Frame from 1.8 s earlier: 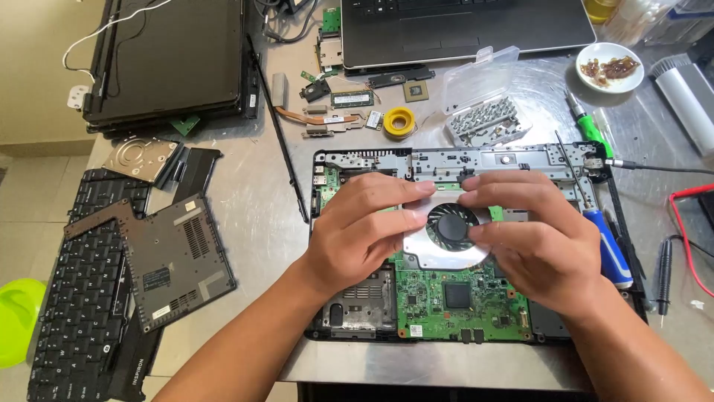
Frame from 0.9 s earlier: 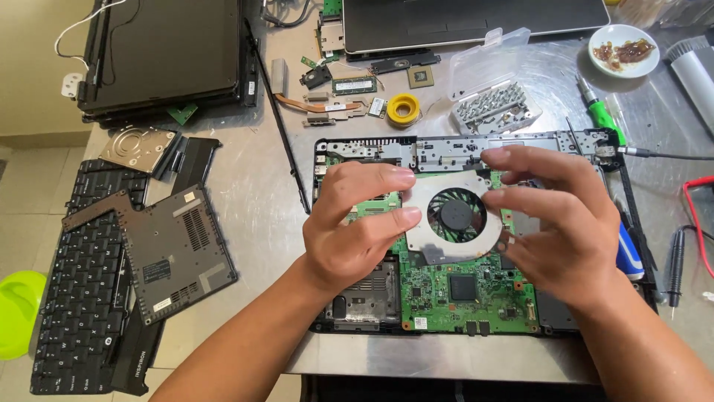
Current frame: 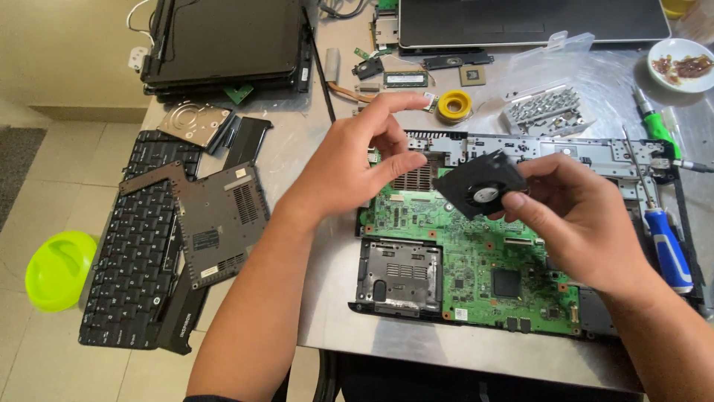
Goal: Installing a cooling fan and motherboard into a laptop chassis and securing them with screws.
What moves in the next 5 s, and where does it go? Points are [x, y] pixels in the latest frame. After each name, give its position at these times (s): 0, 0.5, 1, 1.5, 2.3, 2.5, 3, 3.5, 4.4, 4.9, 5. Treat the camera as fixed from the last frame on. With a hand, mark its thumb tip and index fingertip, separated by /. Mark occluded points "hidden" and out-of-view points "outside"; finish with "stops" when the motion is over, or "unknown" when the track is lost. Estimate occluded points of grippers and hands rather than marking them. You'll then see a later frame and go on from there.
black and silver cooling fan: [481, 188] [430, 144] [383, 103] [381, 104] [383, 114] [395, 136] [393, 128] [398, 117] [434, 182] [443, 150] [455, 169]
green laptop motherboard: [485, 243] [485, 243] [473, 249] [473, 250] [537, 236] [593, 248] [590, 308] [589, 300] [586, 293] stops
left hand: [424, 160]/[426, 103] [409, 169]/[417, 133] [366, 117]/[363, 110] [365, 117]/[354, 76] [376, 150]/[362, 91] [379, 175]/[380, 110] [387, 175]/[382, 105] [386, 152]/[380, 78] [425, 191]/[399, 166] [422, 182]/[405, 136] [415, 167]/[415, 133]
right hand: [509, 204]/[512, 182] [449, 150]/[438, 129] [406, 251]/[397, 198] [402, 250]/[386, 197] [472, 222]/[456, 148] [520, 235]/[502, 142] [504, 298]/[476, 233] [513, 290]/[487, 227] [461, 219]/[457, 194] [473, 151]/[474, 122] [472, 152]/[454, 131]

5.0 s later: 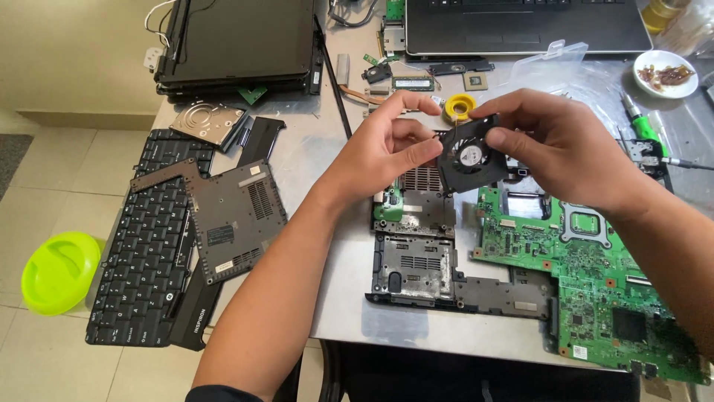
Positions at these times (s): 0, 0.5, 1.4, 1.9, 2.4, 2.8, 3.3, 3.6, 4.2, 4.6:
black and silver cooling fan: [471, 154] [463, 140] [427, 169] stops
green laptop motherboard: [592, 274] [592, 274] [592, 274] [592, 274] [592, 274] [592, 274] [592, 274] [595, 268] [580, 265] [501, 240]
left hand: [440, 147]/[436, 118] [449, 159]/[441, 93] [392, 140]/[396, 129] [396, 145]/[400, 136] [400, 148]/[401, 145] [393, 160]/[395, 166] [381, 174]/[393, 173] [409, 163]/[410, 161] [392, 160]/[415, 143] [395, 162]/[418, 139]
right hand: [489, 136]/[470, 118] [453, 177]/[459, 100] [427, 195]/[415, 165] [430, 195]/[417, 167] [429, 194]/[417, 171] [430, 195]/[418, 174] [531, 258]/[513, 187] [524, 275]/[506, 218] [515, 267]/[488, 217] [432, 245]/[411, 207]

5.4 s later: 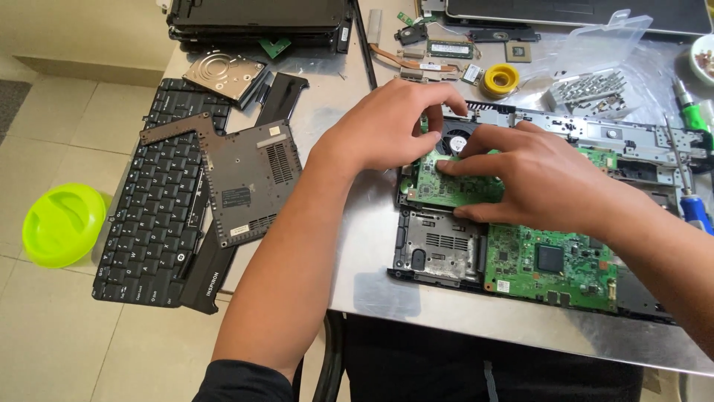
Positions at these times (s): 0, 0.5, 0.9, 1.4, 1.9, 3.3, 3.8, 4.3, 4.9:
left hand: [426, 134]/[461, 119] [428, 149]/[447, 111] [423, 155]/[438, 111] [424, 157]/[429, 135] [433, 176]/[431, 140] [428, 147]/[427, 138] [424, 159]/[427, 139] [429, 165]/[425, 143] [431, 165]/[426, 135]
right hand: [457, 217]/[441, 169] [462, 215]/[441, 168] [462, 218]/[441, 167] [462, 222]/[442, 169] [495, 215]/[471, 163] unknown

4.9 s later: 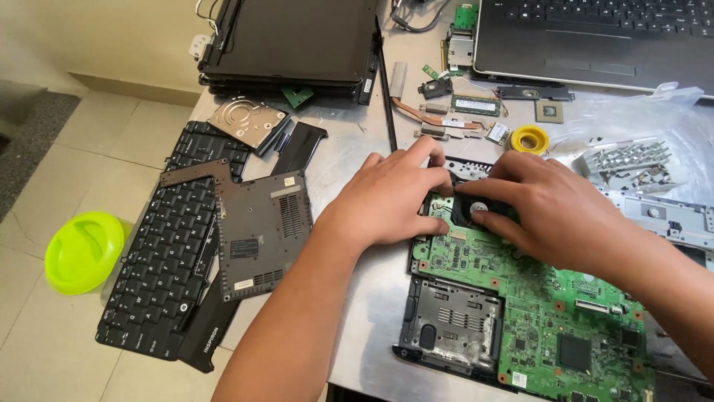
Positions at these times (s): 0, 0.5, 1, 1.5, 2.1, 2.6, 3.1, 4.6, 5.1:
green laptop motherboard: [541, 294] [541, 294] [541, 294] [541, 294] [541, 294] [537, 291] [548, 292] [636, 276] [623, 309]
left hand: [447, 234]/[443, 200] [450, 221]/[439, 198] [459, 213]/[449, 177] [458, 199]/[446, 183] [456, 238]/[452, 201] [457, 215]/[447, 208] [447, 193]/[449, 204] [475, 193]/[471, 212] [474, 236]/[476, 203]
right hand: [474, 219]/[453, 186] [480, 212]/[457, 178] [470, 199]/[479, 163] [471, 201]/[477, 167] [669, 344]/[673, 279] outside/[630, 359] outside/[664, 383] unknown

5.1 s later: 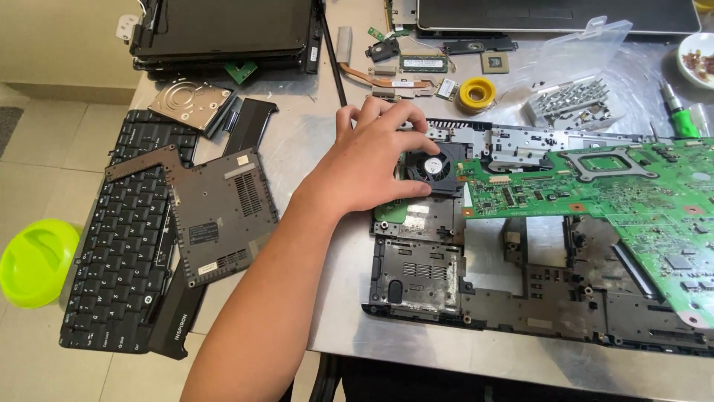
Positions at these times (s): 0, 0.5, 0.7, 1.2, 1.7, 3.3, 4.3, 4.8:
green laptop motherboard: [576, 246] [575, 270] [551, 306] [545, 292] [539, 285] stops
blue-handled screwdriver: [699, 245] [699, 245] [699, 245] [699, 245] [699, 245] outside outside outside
tiny screw: hidden hidden hidden hidden hidden hidden [584, 92] [558, 95]
left hand: [427, 193]/[427, 160] [427, 192]/[439, 169] [429, 188]/[441, 170] [434, 198]/[440, 173] [433, 201]/[439, 172] [439, 175]/[437, 163] [442, 162]/[441, 160] [452, 144]/[454, 130]

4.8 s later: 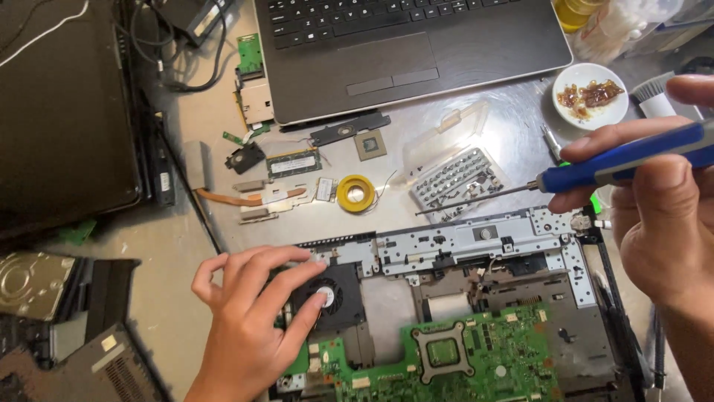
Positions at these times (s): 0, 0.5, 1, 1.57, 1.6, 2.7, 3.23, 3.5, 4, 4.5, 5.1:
black and silver cooling fan: [328, 298] [322, 303] [324, 297] [329, 298] [329, 298] [355, 316] [355, 316] [355, 316] [355, 316] [355, 316] hidden
blue-handled screwdriver: [597, 171] [523, 243] [519, 258] [613, 248] [629, 239] [616, 221] [691, 230] [701, 232] [704, 249] [700, 288] [648, 281]
tiny screw: [418, 213] [365, 267] [366, 282] hidden hidden [484, 215] [473, 211] [475, 208] [469, 223] [467, 232] [435, 259]
left hand: [322, 289]/[321, 270] [325, 322]/[333, 299] [348, 329]/[342, 315] [356, 308]/[353, 313] [356, 306]/[353, 309] [421, 217]/[426, 201] [455, 215]/[451, 193] [463, 207]/[458, 204] [450, 214]/[449, 212] [440, 216]/[440, 209] [429, 255]/[436, 198]
right hand: [668, 156]/[661, 91] [587, 242]/[540, 205] [583, 244]/[554, 217] [687, 252]/[673, 219] [712, 245]/[692, 213] [623, 216]/[665, 205] outside outside outside outside [696, 283]/[713, 245]

